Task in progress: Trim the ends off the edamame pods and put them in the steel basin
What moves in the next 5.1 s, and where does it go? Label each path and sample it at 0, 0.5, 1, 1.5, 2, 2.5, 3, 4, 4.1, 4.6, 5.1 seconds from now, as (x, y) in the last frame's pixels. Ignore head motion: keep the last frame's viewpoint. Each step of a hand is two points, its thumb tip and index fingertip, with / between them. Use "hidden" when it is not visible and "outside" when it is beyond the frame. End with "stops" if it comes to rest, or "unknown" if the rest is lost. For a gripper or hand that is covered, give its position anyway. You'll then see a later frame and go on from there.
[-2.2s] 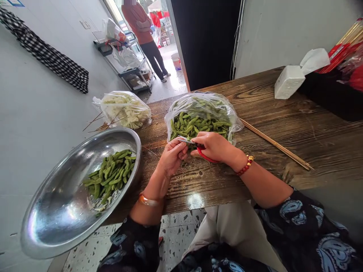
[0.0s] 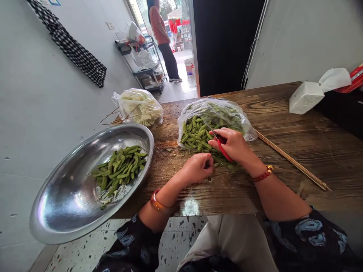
red-handled scissors: (220, 146) (213, 148) (211, 153) (211, 153) (212, 148) (212, 148) (216, 146) (216, 144) (215, 145) (214, 148) (209, 150)
handful of green edamame pods: hidden (194, 141) (198, 146) (198, 146) (186, 140) (192, 142) (184, 140) (178, 144) (178, 145) (195, 147) (191, 149)
left hand: (212, 169)/(212, 168) (196, 143)/(196, 144) (203, 147)/(200, 151) (200, 147)/(198, 150) (187, 140)/(184, 140) (194, 143)/(191, 142) (181, 139)/(179, 139) (190, 141)/(187, 144) (191, 141)/(187, 143) (204, 148)/(201, 151) (202, 146)/(203, 149)
right hand: (208, 142)/(209, 134) (205, 153)/(204, 144) (201, 157)/(205, 154) (203, 158)/(206, 155) (203, 154)/(203, 145) (202, 152)/(202, 145) (205, 147)/(206, 140) (206, 146)/(206, 137) (206, 148)/(206, 138) (203, 151)/(203, 142) (202, 156)/(204, 151)

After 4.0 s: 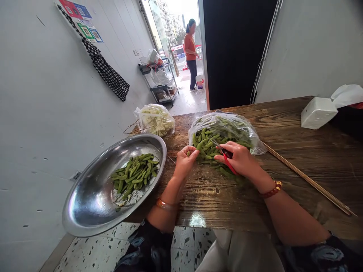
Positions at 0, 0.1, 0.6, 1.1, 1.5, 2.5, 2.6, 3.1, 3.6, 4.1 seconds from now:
red-handled scissors: (225, 156) (224, 157) (223, 159) (219, 161) (220, 164) (221, 159) stops
handful of green edamame pods: (189, 153) (189, 154) (205, 157) (201, 159) (205, 159) (201, 151) (200, 151) (197, 152) (197, 153) (191, 153)
left hand: (200, 151)/(197, 153) (201, 151)/(197, 153) (213, 159)/(210, 161) (212, 157)/(213, 159) (214, 158)/(216, 159) (202, 150)/(201, 151) (203, 151)/(202, 151) (203, 151)/(202, 152) (206, 152)/(205, 154) (201, 149)/(199, 152)
right hand: (215, 157)/(216, 148) (215, 158)/(215, 149) (212, 161)/(213, 153) (211, 166)/(213, 161) (210, 168)/(213, 161) (211, 163)/(212, 155) (211, 162)/(212, 154) (212, 161)/(215, 158) (212, 161)/(214, 151) (212, 163)/(215, 159)

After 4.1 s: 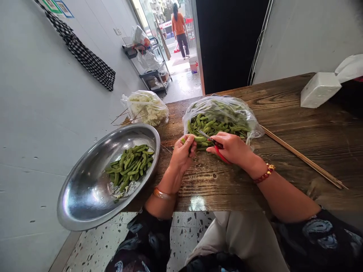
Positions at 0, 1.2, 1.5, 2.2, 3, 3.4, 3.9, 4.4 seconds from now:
red-handled scissors: (216, 145) (218, 142) (215, 147) (213, 150) (216, 145) (215, 148) (215, 150) (225, 139)
handful of green edamame pods: (185, 141) (190, 142) (191, 143) (196, 145) (185, 137) (184, 140) (193, 143) (185, 144)
left hand: (195, 136)/(194, 140) (199, 139)/(200, 140) (201, 139)/(202, 142) (207, 146)/(207, 146) (194, 138)/(191, 139) (194, 139)/(190, 140) (201, 140)/(199, 143) (188, 135)/(185, 139)
right hand: (207, 150)/(211, 146) (209, 145)/(211, 136) (207, 152)/(208, 145) (205, 153)/(210, 151) (206, 148)/(207, 141) (204, 151)/(206, 143) (204, 151)/(208, 147) (212, 138)/(214, 135)

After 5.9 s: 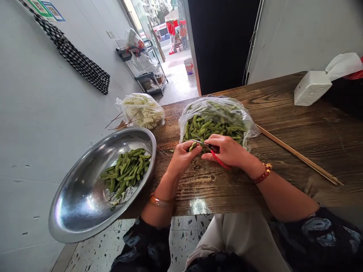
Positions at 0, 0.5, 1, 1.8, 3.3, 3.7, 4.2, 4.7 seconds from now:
red-handled scissors: (212, 150) (212, 152) (211, 152) (212, 147) (209, 148) (212, 145) (216, 142) (213, 145)
handful of green edamame pods: (193, 147) (194, 147) (194, 148) (186, 141) (187, 143) (183, 144) (190, 148) (187, 143)
left hand: (203, 148)/(202, 151) (203, 149)/(202, 152) (203, 150)/(202, 153) (192, 141)/(188, 141) (195, 140)/(193, 141) (186, 136)/(184, 141) (195, 151)/(200, 147) (197, 143)/(195, 142)
right hand: (202, 158)/(203, 148) (204, 156)/(209, 154) (203, 158)/(211, 154) (204, 153)/(207, 147) (201, 152)/(206, 147) (204, 149)/(209, 145) (207, 143)/(212, 141) (204, 150)/(207, 144)

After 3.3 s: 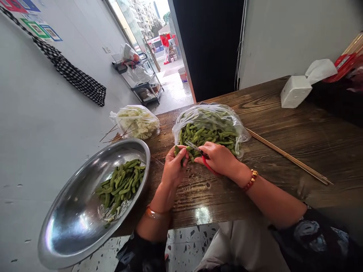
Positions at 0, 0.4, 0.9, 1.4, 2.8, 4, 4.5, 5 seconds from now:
red-handled scissors: (203, 156) (205, 153) (209, 149) (206, 153) (205, 153) (208, 156) (206, 160) (205, 159)
left hand: (187, 149)/(186, 150) (180, 146)/(178, 150) (190, 159)/(194, 155) (190, 152)/(189, 151) (184, 150)/(181, 150) (185, 150)/(182, 153) (193, 152)/(191, 156) (192, 152)/(189, 155)
right hand: (195, 161)/(200, 155) (197, 157)/(202, 152) (200, 151)/(205, 149) (198, 159)/(201, 152) (196, 161)/(201, 154) (197, 159)/(197, 154) (193, 162)/(198, 158) (196, 163)/(201, 161)

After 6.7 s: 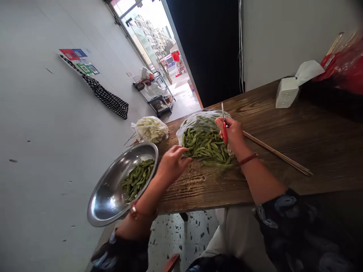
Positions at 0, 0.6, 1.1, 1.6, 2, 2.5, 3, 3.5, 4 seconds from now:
red-handled scissors: (225, 127) (226, 124) (224, 126) (221, 128) (219, 130) (212, 139) (206, 144) (206, 143) (216, 144)
left hand: (189, 159)/(189, 152) (204, 152)/(212, 150) (195, 142)/(193, 142) (201, 147)/(203, 141) (193, 151)/(193, 149) (189, 152)/(191, 147) (188, 155)/(191, 153) (181, 148)/(179, 151) (183, 152)/(184, 150)
right hand: (216, 121)/(215, 123) (218, 117)/(217, 120) (216, 120)/(216, 121) (213, 123)/(213, 123) (209, 126)/(211, 126) (202, 136)/(205, 132) (198, 143)/(201, 138) (198, 143)/(202, 137) (207, 147)/(213, 139)

